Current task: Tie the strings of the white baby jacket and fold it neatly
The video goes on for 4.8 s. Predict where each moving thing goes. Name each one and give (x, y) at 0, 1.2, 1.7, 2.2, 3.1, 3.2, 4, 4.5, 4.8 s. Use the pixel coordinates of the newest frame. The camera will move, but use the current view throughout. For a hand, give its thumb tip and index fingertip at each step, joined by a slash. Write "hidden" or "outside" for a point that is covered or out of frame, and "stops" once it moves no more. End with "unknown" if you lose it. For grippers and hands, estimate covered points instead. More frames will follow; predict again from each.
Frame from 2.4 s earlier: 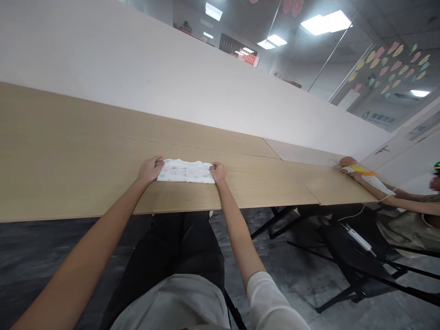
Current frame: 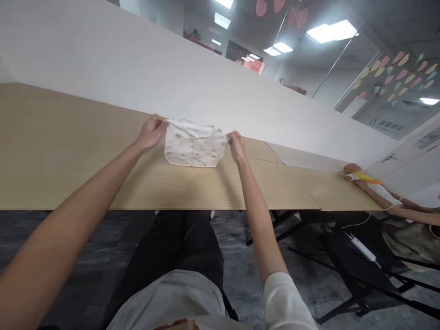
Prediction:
white patterned baby jacket: (195, 145) (189, 186) (192, 179) stops
left hand: (166, 122)/(165, 125) (144, 158)/(137, 159) unknown
right hand: (228, 133)/(228, 139) (239, 172)/(239, 171) (246, 169)/(244, 165) (198, 164)/(195, 164) (197, 166)/(195, 168) (198, 166)/(195, 168) (200, 167)/(195, 165) (199, 166)/(198, 162) (202, 164)/(201, 161)

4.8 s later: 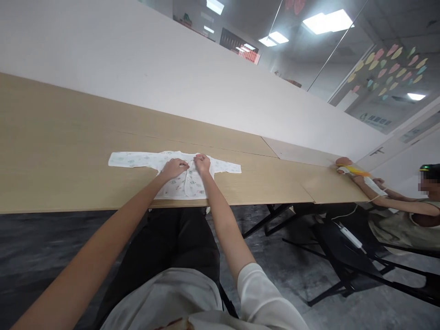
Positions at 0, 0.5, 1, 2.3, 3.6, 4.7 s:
left hand: (188, 166)/(188, 167) (187, 168)/(188, 169) (189, 167)/(187, 168) (189, 178)/(188, 179) (188, 174)/(188, 178) (184, 160)/(188, 159)
right hand: (196, 159)/(195, 156) (190, 169)/(190, 170) (192, 169)/(190, 170) (192, 169)/(191, 165) (186, 178)/(188, 173) (192, 163)/(190, 162)

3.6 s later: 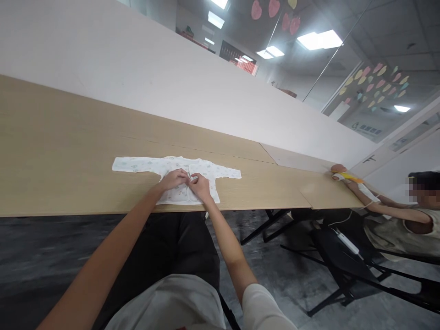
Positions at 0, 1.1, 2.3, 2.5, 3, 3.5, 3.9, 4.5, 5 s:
left hand: (189, 179)/(189, 182) (185, 165)/(189, 164) (187, 165)/(190, 164) (189, 166)/(191, 165) (188, 165)/(189, 166) (184, 168)/(185, 168) (185, 173)/(189, 172) (189, 173)/(189, 174) (189, 172)/(188, 173)
right hand: (188, 182)/(189, 177) (193, 168)/(191, 166) (192, 168)/(190, 166) (191, 168)/(190, 167) (193, 168)/(189, 168) (194, 169)/(189, 168) (191, 169)/(188, 170) (193, 173)/(190, 169) (191, 173)/(188, 171)

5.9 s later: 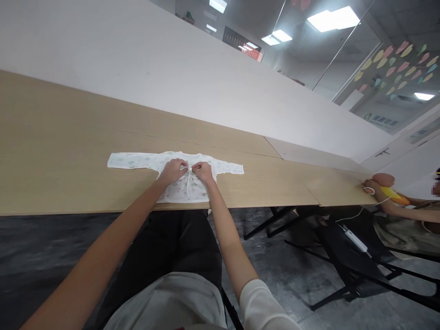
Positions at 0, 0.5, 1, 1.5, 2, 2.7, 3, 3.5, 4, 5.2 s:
left hand: (187, 169)/(188, 167) (185, 173)/(186, 174) (191, 181)/(191, 182) (190, 181)/(189, 182) (190, 180)/(189, 181) (189, 180)/(188, 180) (189, 176)/(191, 176) (191, 177)/(192, 176) (188, 176)/(190, 175) (161, 162)/(155, 158)
right hand: (193, 171)/(191, 169) (191, 169)/(189, 171) (192, 181)/(190, 173) (194, 181)/(191, 173) (192, 182)/(189, 177) (194, 182)/(191, 176) (192, 181)/(190, 180) (191, 191)/(188, 190) (195, 190)/(191, 192) (221, 170)/(221, 169)

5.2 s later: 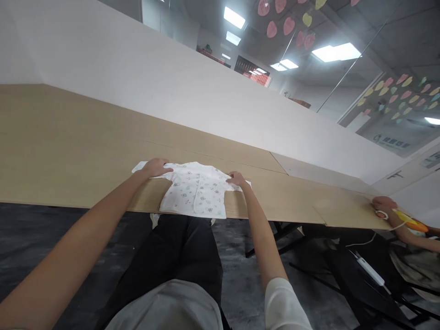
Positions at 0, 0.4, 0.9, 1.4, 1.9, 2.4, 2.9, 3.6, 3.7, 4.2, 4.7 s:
white patterned baby jacket: (196, 190) (200, 156) (196, 173) (196, 185) (198, 182) stops
left hand: (174, 170)/(169, 166) (174, 132)/(160, 130) (160, 169)/(149, 168) unknown
right hand: (227, 181)/(227, 180) (241, 153)/(238, 150) (242, 172)/(237, 171) (245, 196)/(240, 192) (250, 194)/(249, 188) (257, 194)/(254, 189) (255, 191)/(253, 191) (192, 185)/(188, 183) (193, 186)/(188, 184) (189, 191)/(187, 188) (189, 188)/(187, 190)

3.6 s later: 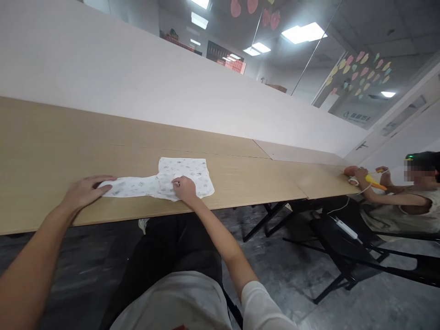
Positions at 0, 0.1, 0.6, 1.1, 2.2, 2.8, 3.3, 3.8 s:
left hand: (111, 184)/(114, 180) (111, 184)/(115, 179) (120, 183)/(115, 175) (118, 183)/(112, 179) (166, 182)/(167, 177) (168, 185)/(167, 177) (168, 188)/(166, 177) (163, 203)/(167, 199)

